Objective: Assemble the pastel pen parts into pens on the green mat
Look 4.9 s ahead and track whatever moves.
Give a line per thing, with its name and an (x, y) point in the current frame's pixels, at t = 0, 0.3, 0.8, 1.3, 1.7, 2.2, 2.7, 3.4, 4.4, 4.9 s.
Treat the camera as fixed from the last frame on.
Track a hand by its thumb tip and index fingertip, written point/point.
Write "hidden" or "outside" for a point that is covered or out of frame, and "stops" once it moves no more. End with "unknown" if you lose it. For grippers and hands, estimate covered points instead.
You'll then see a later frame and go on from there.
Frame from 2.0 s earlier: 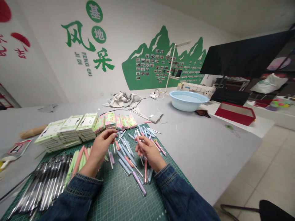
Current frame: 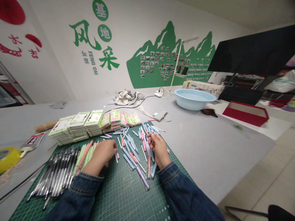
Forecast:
pink pen barrel: (149, 136) (150, 137) (151, 138) (153, 140) (153, 139) (156, 139) (157, 139) (156, 139) (153, 140) (153, 140)
left hand: (115, 150)/(114, 150) (120, 149)/(120, 148) (128, 145)/(129, 145) (139, 148)/(146, 144) (124, 138)/(126, 135) (143, 144)/(145, 142) (140, 144)/(141, 143) (136, 139)/(138, 137) (121, 140)/(121, 140) (122, 141)/(123, 141)
right hand: (152, 133)/(149, 137) (151, 133)/(148, 136) (152, 133)/(149, 136) (154, 132)/(150, 134) (153, 133)/(150, 135) (157, 132)/(154, 135) (157, 132)/(155, 135) (155, 132)/(153, 135) (153, 134)/(150, 137) (153, 134)/(150, 137)

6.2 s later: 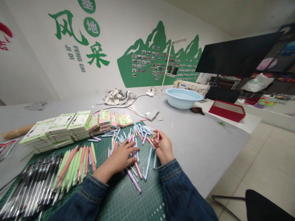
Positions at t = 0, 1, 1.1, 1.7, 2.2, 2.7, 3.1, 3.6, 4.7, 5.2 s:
pink pen barrel: (158, 136) (153, 138) (153, 138) (151, 140) (149, 141) (147, 142) (144, 146) (141, 147) (144, 150) (144, 150)
left hand: (136, 159)/(140, 149) (124, 145)/(126, 138) (128, 147)/(131, 139) (123, 142)/(123, 144) (119, 139)/(119, 139) (120, 141)/(120, 142) (121, 142)/(120, 143) (121, 141)/(122, 140) (124, 147)/(124, 147) (128, 148)/(126, 146)
right hand: (158, 129)/(156, 132) (153, 132)/(151, 134) (153, 132)/(150, 134) (150, 133)/(148, 135) (148, 133)/(146, 136) (145, 134)/(143, 135) (141, 137)/(140, 138) (140, 138)/(141, 138) stops

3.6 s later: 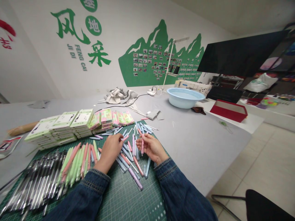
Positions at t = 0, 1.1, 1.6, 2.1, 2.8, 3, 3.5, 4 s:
pink pen barrel: (142, 145) (145, 149) (145, 148) (143, 146) (136, 143) (135, 142) (137, 145) (137, 143)
left hand: (123, 139)/(123, 138) (125, 145)/(125, 145) (129, 146)/(127, 144) (128, 147)/(127, 145) (125, 128)/(124, 130) (130, 132)/(130, 134) (125, 133)/(127, 132) (126, 141)/(124, 142)
right hand: (142, 137)/(142, 137) (141, 138)/(141, 138) (141, 138)/(141, 138) (139, 138)/(140, 140) (134, 142)/(133, 141) (134, 142)/(132, 141) (137, 139)/(133, 140) (137, 139)/(133, 139)

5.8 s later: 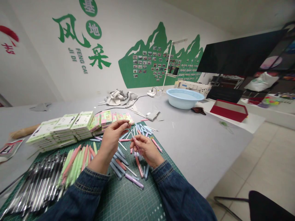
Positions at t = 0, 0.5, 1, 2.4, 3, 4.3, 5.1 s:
pink pen barrel: (135, 143) (136, 143) (136, 141) (135, 138) (131, 144) (130, 143) (126, 144)
left hand: (128, 124)/(128, 121) (129, 126)/(129, 122) (124, 126)/(126, 123) (133, 132)/(133, 129) (128, 137)/(131, 134) (129, 136)/(130, 132) (124, 134)/(125, 132)
right hand: (136, 141)/(133, 141) (136, 140)/(133, 140) (137, 140)/(133, 137) (136, 141)/(134, 138) (131, 142)/(127, 146) (132, 141)/(129, 148) (129, 145)/(126, 149)

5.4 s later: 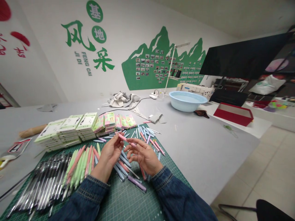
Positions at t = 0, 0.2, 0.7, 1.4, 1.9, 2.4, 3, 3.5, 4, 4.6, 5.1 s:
pink pen barrel: (126, 141) (126, 139) (126, 140) (122, 144) (109, 142) hidden hidden hidden hidden hidden hidden
pink pen barrel: hidden hidden hidden hidden hidden hidden hidden hidden hidden (152, 142) (145, 145)
left hand: (119, 134)/(121, 133) (120, 135)/(121, 133) (122, 134)/(124, 134) (122, 140)/(125, 140) (109, 137)/(112, 137) (87, 155)/(84, 156) (104, 156)/(106, 156) (97, 160)/(105, 159) (109, 157)/(117, 152) (119, 155)/(120, 151) (120, 155)/(123, 152)
right hand: (136, 144)/(129, 141) (136, 145)/(131, 142) (133, 148)/(128, 145) (126, 159)/(121, 153) (123, 162)/(121, 145) (135, 147)/(134, 144) (120, 171)/(116, 166) (120, 179)/(116, 168) (128, 159)/(125, 156) (156, 142)/(155, 142) (148, 147)/(148, 145)

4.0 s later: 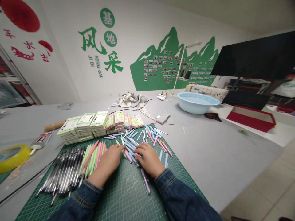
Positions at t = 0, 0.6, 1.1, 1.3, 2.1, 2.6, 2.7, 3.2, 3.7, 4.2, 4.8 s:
pink pen barrel: hidden (159, 142) (153, 145) (153, 143) (155, 141) (153, 142) (154, 144) (150, 141) (150, 141) (151, 146) (150, 146)
left hand: (118, 154)/(125, 149) (127, 152)/(128, 149) (129, 152)/(131, 150) (129, 152)/(131, 150) (129, 149)/(130, 148) (126, 148)/(127, 145) (120, 143)/(122, 141) (125, 147)/(128, 146) (125, 149)/(128, 150) (132, 149)/(135, 148) (143, 152)/(144, 146)
right hand: (136, 157)/(133, 153) (164, 142)/(162, 142) (156, 146)/(155, 145) (154, 145)/(155, 145) (154, 139)/(153, 141) (153, 140)/(151, 142) (152, 138)/(150, 142) (150, 139)/(149, 144) (150, 139)/(149, 144) (151, 139)/(150, 141) (149, 142)/(151, 142)

